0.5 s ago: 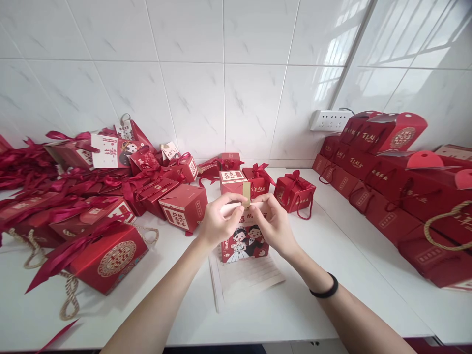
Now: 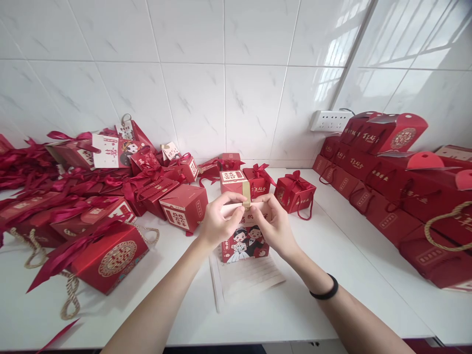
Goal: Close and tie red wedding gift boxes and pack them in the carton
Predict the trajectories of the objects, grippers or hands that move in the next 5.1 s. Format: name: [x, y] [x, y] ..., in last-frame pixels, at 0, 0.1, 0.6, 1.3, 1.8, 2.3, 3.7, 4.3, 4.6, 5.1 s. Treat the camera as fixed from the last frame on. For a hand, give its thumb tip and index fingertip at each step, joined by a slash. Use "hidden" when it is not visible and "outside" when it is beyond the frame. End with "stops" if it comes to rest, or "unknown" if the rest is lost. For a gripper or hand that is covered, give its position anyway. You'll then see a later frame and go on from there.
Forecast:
red gift box with cartoon bride and groom: [246, 234] [246, 234] [246, 234] [246, 233] [246, 234] [247, 233] [246, 234] [259, 215] [276, 202] [277, 202]
left hand: [243, 207]/[245, 203] [243, 207]/[245, 203] [242, 207]/[245, 203] [242, 207]/[245, 203] [242, 206]/[244, 203] [241, 207]/[244, 204] [242, 207]/[244, 203] [246, 211]/[235, 180] [260, 219]/[246, 188] [251, 223]/[249, 186]
right hand: [251, 207]/[254, 208] [258, 202]/[257, 200] [284, 187]/[281, 199] [278, 189]/[278, 197] [274, 194]/[284, 195] [285, 184]/[286, 199] [257, 204]/[264, 189] [277, 190]/[283, 183] [303, 182]/[299, 182] [296, 188]/[295, 180]

